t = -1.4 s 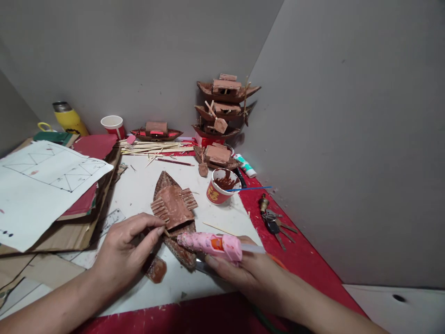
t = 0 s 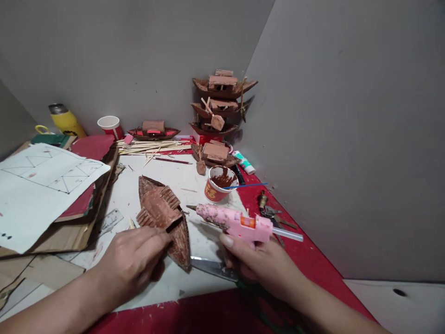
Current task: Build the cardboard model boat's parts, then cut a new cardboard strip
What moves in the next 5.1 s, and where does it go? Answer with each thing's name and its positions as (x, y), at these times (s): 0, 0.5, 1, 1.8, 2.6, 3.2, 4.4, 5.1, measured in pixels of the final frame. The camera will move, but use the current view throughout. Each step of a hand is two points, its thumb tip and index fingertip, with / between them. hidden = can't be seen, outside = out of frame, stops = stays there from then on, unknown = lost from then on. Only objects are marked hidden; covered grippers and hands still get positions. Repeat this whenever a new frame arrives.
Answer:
pink hot glue gun: (238, 223) (238, 232) (233, 220) (233, 220) (233, 220) (233, 220) (233, 220) hidden
left hand: (160, 245)/(173, 242) (160, 245)/(172, 239) (160, 245)/(173, 238) (136, 207)/(137, 194) (148, 201)/(153, 193) (161, 269)/(176, 255) (165, 259)/(179, 250) (163, 255)/(177, 247)
right hand: (219, 235)/(227, 261) (238, 243)/(236, 241) (217, 261)/(209, 241) (176, 239)/(168, 241) (175, 244)/(181, 256) (188, 240)/(187, 247) (187, 247)/(184, 253) (189, 240)/(186, 245)

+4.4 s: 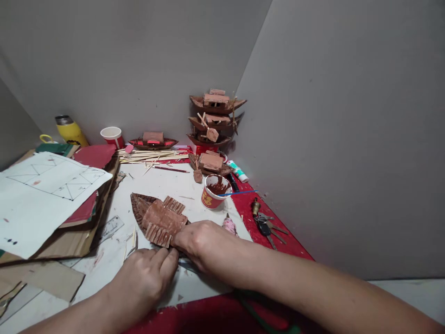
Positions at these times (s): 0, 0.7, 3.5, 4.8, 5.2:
pink hot glue gun: (229, 225) hidden (368, 327) (256, 315) (252, 310)
brown cardboard model boat with ribbed roof flaps: (163, 223) (158, 224) (165, 246) stops
pale wooden stick: hidden hidden outside (141, 264) (134, 271)
left hand: (166, 263)/(179, 255) (163, 260)/(177, 252) outside/(254, 311) (137, 293)/(142, 278) (139, 294)/(134, 286)
right hand: (186, 251)/(184, 257) (189, 244)/(186, 248) outside/(307, 323) outside/(222, 317) outside/(223, 321)

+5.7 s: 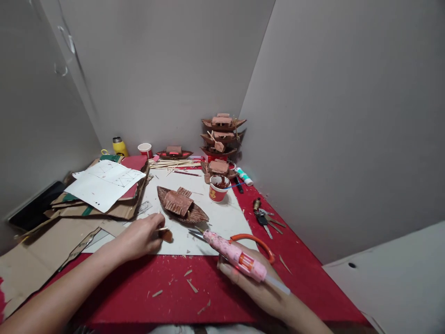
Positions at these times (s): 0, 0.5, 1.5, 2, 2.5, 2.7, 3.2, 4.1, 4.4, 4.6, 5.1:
pink hot glue gun: (235, 254) (233, 251) (231, 228) (230, 212) (228, 214) (226, 214) (219, 214) (211, 206) (211, 204) (208, 204) (225, 204)
brown cardboard model boat with ribbed roof flaps: (181, 205) (181, 205) (181, 205) (184, 199) (185, 195) (183, 196) (181, 196) (175, 197) (175, 196) (175, 197) (179, 200)
small brown corrugated cardboard piece: (166, 236) (171, 239) (180, 245) stops
pale wooden stick: (162, 229) (162, 226) (162, 219) (186, 211) (186, 212) (186, 213) (187, 213) (191, 216) stops
right hand: (221, 266)/(209, 241) (221, 264)/(209, 234) (221, 241)/(210, 225) (222, 221)/(213, 214) (222, 224)/(213, 220) (219, 224)/(205, 213) (213, 222)/(204, 221) (205, 213)/(200, 216) (204, 212)/(198, 213) (203, 212)/(197, 213) (215, 211)/(206, 202)

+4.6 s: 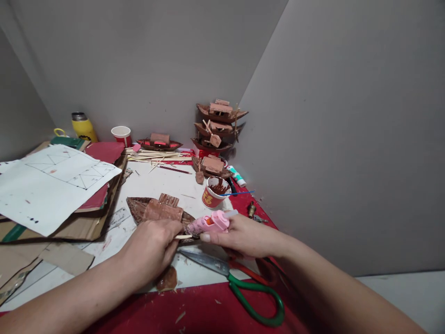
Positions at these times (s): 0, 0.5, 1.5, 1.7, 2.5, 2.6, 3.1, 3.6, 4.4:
pink hot glue gun: (209, 223) (231, 223) (216, 215) (217, 215) (215, 214) (215, 215) (226, 212) (264, 241) (256, 268)
brown cardboard model boat with ribbed roof flaps: (162, 212) (168, 216) (166, 217) (167, 216) (168, 213) (170, 213) (175, 218) stops
pale wooden stick: (182, 237) (184, 238) (187, 248) (187, 246) (182, 243) (182, 242) (177, 233) (171, 222) (185, 233)
left hand: (175, 238)/(178, 247) (175, 240)/(179, 245) (172, 246)/(180, 251) (172, 246)/(181, 250) (178, 242)/(189, 241) (178, 240)/(190, 237) (177, 202)/(182, 218) (177, 208)/(185, 238) (185, 238)/(176, 249)
right hand: (203, 237)/(192, 234) (218, 233)/(204, 216) (202, 230)/(195, 216) (202, 231)/(194, 218) (200, 231)/(196, 207) (200, 230)/(197, 208) (210, 223)/(205, 209) (240, 249)/(220, 225) (233, 273)/(244, 276)

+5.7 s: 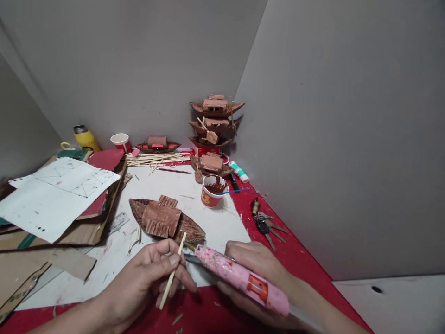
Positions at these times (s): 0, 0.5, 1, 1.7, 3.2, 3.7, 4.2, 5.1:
pink hot glue gun: (243, 277) (243, 282) (243, 280) (243, 279) (260, 268) (263, 234) (268, 249) (268, 249)
pale wooden stick: (173, 271) (173, 272) (173, 272) (173, 271) (174, 272) (179, 273) (197, 284) (215, 303)
left hand: (183, 254)/(182, 265) (183, 254)/(182, 266) (184, 255)/(181, 266) (184, 255)/(181, 266) (185, 256)/(178, 260) (192, 264)/(176, 268) (211, 279)/(193, 277) (150, 292)/(144, 283)
right hand: (221, 280)/(234, 282) (222, 287)/(236, 287) (221, 283)/(236, 286) (222, 282)/(236, 284) (233, 269)/(234, 265) (258, 243)/(265, 242) (244, 298)/(239, 289) (211, 319)/(218, 310)

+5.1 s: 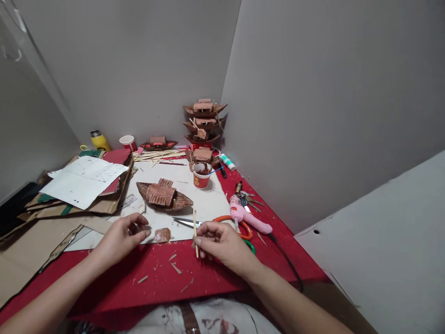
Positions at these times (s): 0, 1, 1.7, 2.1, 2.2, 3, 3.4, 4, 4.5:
small brown corrugated cardboard piece: (163, 236) (162, 234) (156, 216) (163, 224) (165, 224) (168, 232) (170, 235) (172, 235) (173, 237)
pale wooden stick: (195, 234) (192, 240) (198, 232) (194, 222) (190, 217) (187, 207) (186, 209) (184, 210) (181, 214)
left hand: (154, 232)/(150, 230) (159, 239)/(158, 233) (153, 222)/(158, 218) (158, 226)/(167, 225) (159, 227)/(169, 227) (165, 233)/(174, 236) (165, 236)/(176, 237) (168, 236)/(180, 234) (177, 234)/(176, 244)
right hand: (191, 239)/(198, 240) (191, 242)/(191, 241) (200, 246)/(196, 232) (201, 206)/(193, 215) (197, 201)/(191, 209) (191, 193)/(187, 203) (188, 195)/(186, 204) (186, 196)/(185, 205) (181, 199)/(183, 210)

